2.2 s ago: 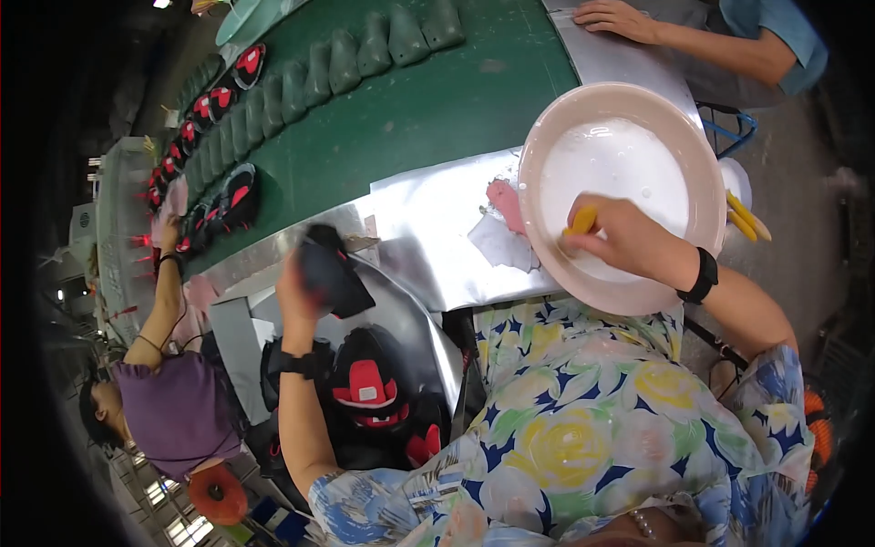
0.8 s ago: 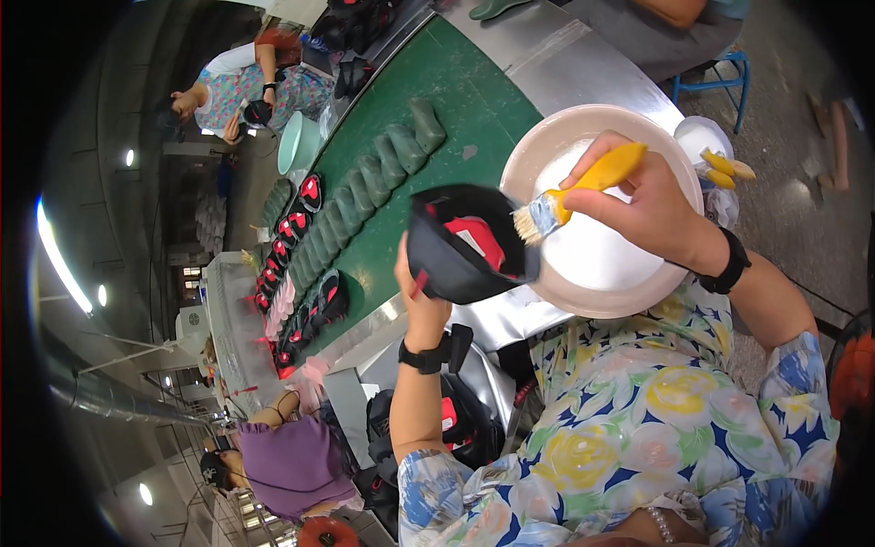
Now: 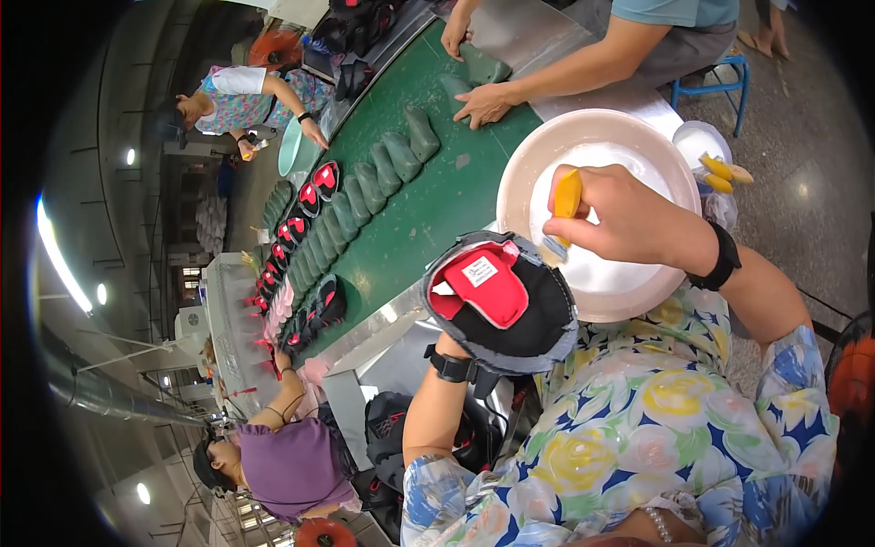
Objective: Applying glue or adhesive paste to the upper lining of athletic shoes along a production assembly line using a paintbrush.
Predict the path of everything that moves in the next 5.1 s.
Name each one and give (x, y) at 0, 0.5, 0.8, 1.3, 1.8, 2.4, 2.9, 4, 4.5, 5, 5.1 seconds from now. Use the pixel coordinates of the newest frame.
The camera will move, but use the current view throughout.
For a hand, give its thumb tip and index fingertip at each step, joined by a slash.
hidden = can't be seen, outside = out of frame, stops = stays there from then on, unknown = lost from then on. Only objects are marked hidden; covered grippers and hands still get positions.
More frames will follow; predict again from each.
yellow-handled paintbrush: (563, 212) (532, 224) (535, 265) (587, 197) (586, 196) (623, 215) (579, 230) (558, 162) (553, 208) (527, 263) (515, 256)
black and red shoe upper: (499, 301) (496, 299) (452, 266) (343, 283) (338, 303) stops
black and red shoe upper: (452, 418) (452, 418) (452, 418) (452, 418) (452, 418) (444, 408) (473, 321) (478, 260) (452, 224) (518, 303) (525, 305)
left hand: (468, 266)/(495, 243) (460, 275)/(470, 246) (445, 272)/(427, 245) (354, 296)/(341, 291) (389, 363)/(390, 354) (467, 404)/(445, 400) (440, 350)/(427, 334) (473, 262)/(467, 222) (435, 247)/(396, 226) (516, 267)/(528, 243) (515, 263)/(533, 245)
right hand: (551, 231)/(564, 212) (540, 252)/(544, 226) (540, 268)/(543, 250) (587, 188)/(590, 180) (585, 184)/(584, 178) (624, 210)/(622, 204) (575, 242)/(581, 227) (544, 176)/(566, 160) (537, 204)/(552, 203) (528, 283)/(529, 258) (517, 276)/(518, 253)

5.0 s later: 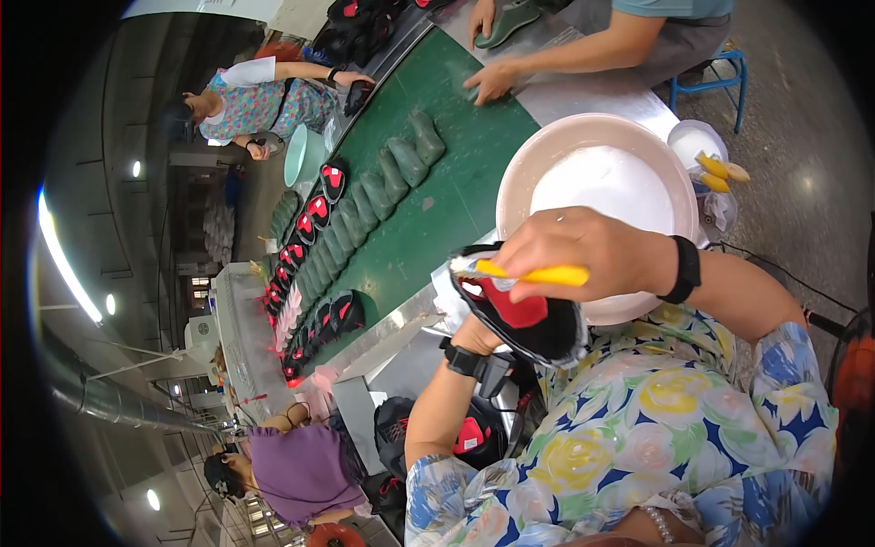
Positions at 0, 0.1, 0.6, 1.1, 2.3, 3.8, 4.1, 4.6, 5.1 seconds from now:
yellow-handled paintbrush: (520, 271) (509, 265) (524, 207) (529, 281) (582, 199) (552, 258) (565, 255) (541, 172) (560, 178)
black and red shoe upper: (520, 308) (526, 310) (499, 289) (449, 271) (336, 305) stops
black and red shoe upper: hidden hidden hidden (400, 425) (400, 425) (452, 348) (363, 359) (484, 274) (464, 237)
left hand: (516, 273)/(527, 249) (515, 270)/(533, 251) (460, 273)/(475, 247) (448, 271)/(439, 244) (414, 398)/(384, 387) (459, 358)/(456, 329) (357, 363)/(343, 343) (475, 294)/(470, 243) (457, 253)/(425, 224)
right hand: (522, 290)/(521, 266) (512, 284)/(511, 262) (528, 230)/(528, 207) (531, 287)/(531, 265) (585, 184)/(584, 179) (553, 266)/(560, 254) (570, 266)/(568, 252) (549, 183)/(550, 166) (549, 176)/(566, 177)

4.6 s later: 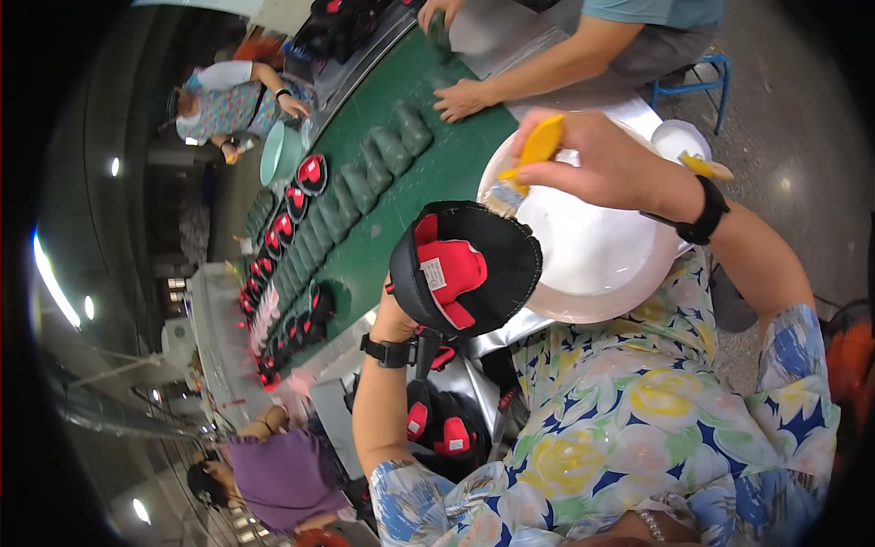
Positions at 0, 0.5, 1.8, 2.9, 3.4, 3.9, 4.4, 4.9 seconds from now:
yellow-handled paintbrush: (525, 164) (543, 172) (524, 194) (465, 279) (527, 190) (571, 184) (565, 241) (529, 167)
black and red shoe upper: (465, 269) (444, 232) (499, 284) (409, 264) (346, 282) (314, 301) stops
black and red shoe upper: (435, 350) (435, 350) (435, 350) (435, 350) (435, 350) (435, 350) (392, 303) (433, 233)
left hand: (455, 291)/(449, 239) (436, 249)/(404, 219) (453, 260)/(470, 234) (409, 277)/(399, 244) (342, 299)/(338, 292) (377, 328)/(377, 307) (408, 318)/(380, 281) (413, 245)/(426, 207)
right hand: (534, 175)/(534, 159) (532, 169)/(549, 170) (522, 207)/(534, 189) (469, 286)/(463, 263) (534, 184)/(528, 173) (569, 177)/(571, 171) (565, 255)/(562, 240) (516, 179)/(537, 161)

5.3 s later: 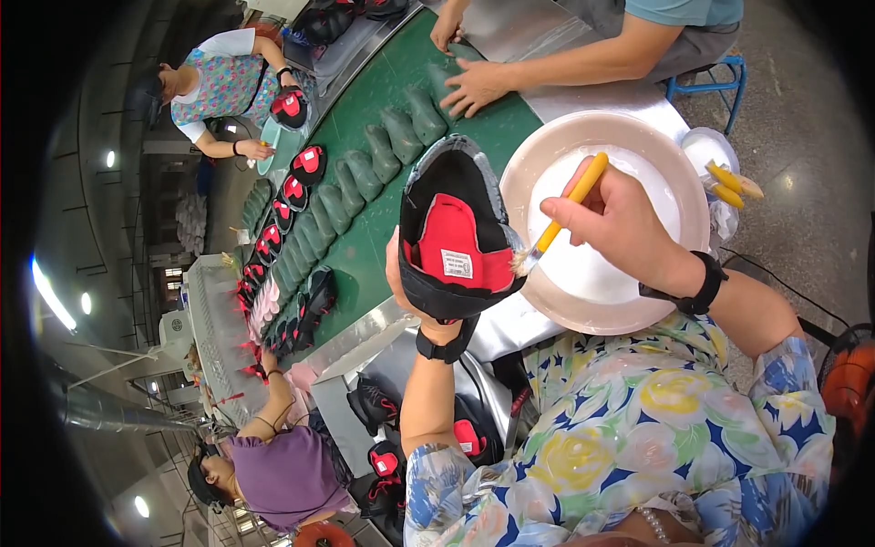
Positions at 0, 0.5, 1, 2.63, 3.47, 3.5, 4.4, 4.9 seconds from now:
yellow-handled paintbrush: (561, 215) (538, 266) (558, 205) (587, 211) (558, 269) (557, 277) (591, 184) (582, 224)
black and red shoe upper: (458, 232) (511, 316) (497, 304) (317, 292) stops
black and red shoe upper: hidden hidden hidden (376, 406) (454, 332) (455, 331) (469, 247) (459, 236)
left hand: (443, 252)/(398, 228) (488, 258)/(504, 238) (458, 285)/(479, 248) (388, 386)/(380, 389) (442, 356)/(458, 329) (445, 353)/(458, 325) (479, 280)/(429, 219) (443, 252)/(399, 230)
right hand: (549, 204)/(569, 206) (539, 294)/(535, 267) (548, 236)/(552, 211) (596, 201)/(591, 189) (561, 276)/(561, 260) (565, 280)/(564, 265) (582, 189)/(601, 179) (574, 226)/(581, 213)

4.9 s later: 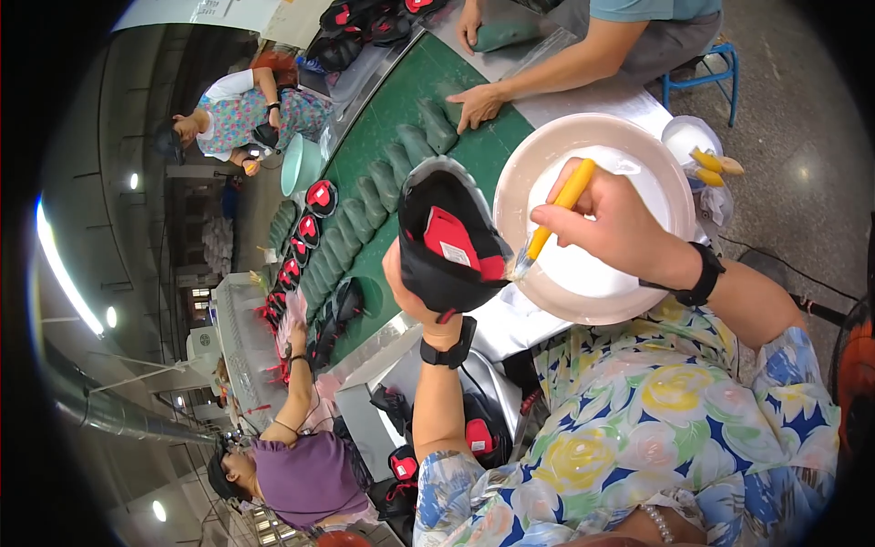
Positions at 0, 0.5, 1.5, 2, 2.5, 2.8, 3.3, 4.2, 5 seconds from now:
yellow-handled paintbrush: (551, 219) (507, 262) (532, 211) (552, 221) (570, 227) (572, 236) (550, 270) (547, 188) (548, 225)
black and red shoe upper: (453, 239) (525, 320) (441, 265) (344, 295) stops
black and red shoe upper: (391, 405) (391, 405) (391, 405) (391, 405) (388, 402) (418, 356) (465, 349) (469, 261) (443, 250)
left hand: (441, 255)/(402, 237) (509, 267)/(529, 247) (413, 276)/(405, 253) (363, 310)/(355, 309) (386, 393)/(380, 393) (398, 378)/(401, 361) (462, 370)/(474, 347) (433, 281)/(436, 240) (436, 259)/(375, 246)
right hand: (541, 220)/(552, 210) (518, 289)/(515, 269) (538, 221)/(537, 205) (558, 210)/(556, 205) (576, 218)/(571, 209) (573, 227)/(571, 217) (554, 276)/(555, 263) (532, 203)/(553, 185) (532, 228)/(548, 216)

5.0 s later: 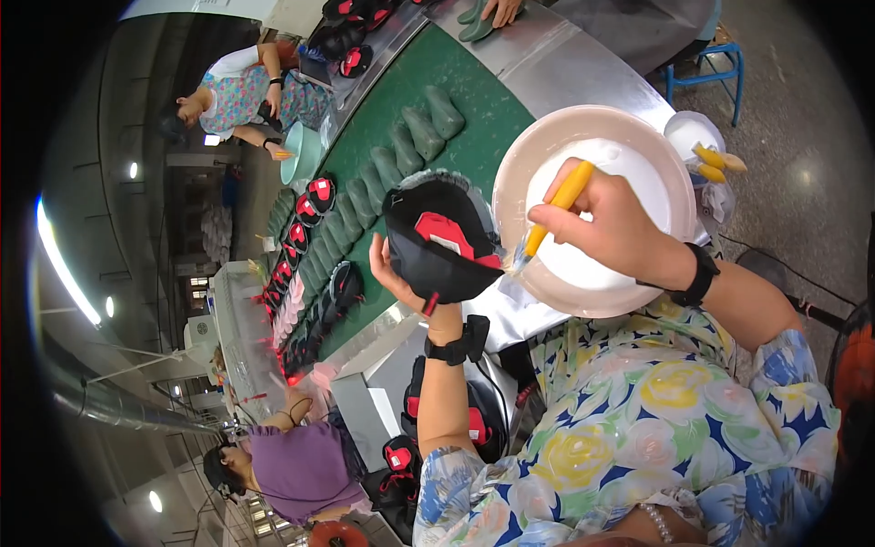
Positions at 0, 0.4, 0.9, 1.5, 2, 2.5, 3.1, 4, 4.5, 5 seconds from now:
yellow-handled paintbrush: (550, 216) (515, 293) (555, 205) (525, 295) (549, 186) (575, 181) (562, 220) (547, 167) (560, 192) (561, 187)
black and red shoe upper: (443, 239) (530, 325) (505, 295) (453, 263) (390, 253) (349, 280) stops
black and red shoe upper: (418, 392) (418, 392) (418, 392) (418, 392) (418, 392) (418, 392) (424, 350) (448, 278) (472, 224) (495, 251)
left hand: (436, 248)/(374, 234) (510, 279)/(525, 252) (469, 287)/(483, 246) (434, 267)/(422, 237) (390, 272)/(385, 267) (353, 317)/(353, 315) (421, 370)/(402, 358) (433, 289)/(425, 249) (460, 231)/(417, 213) (476, 244)/(479, 211)
right hand: (533, 219)/(550, 208) (521, 308)/(513, 289) (545, 217)/(549, 200) (532, 305)/(528, 279) (566, 183)/(554, 165) (579, 164)/(577, 159) (564, 221)/(566, 208) (549, 179)/(552, 160) (547, 187)/(569, 185) (560, 200)/(562, 177)

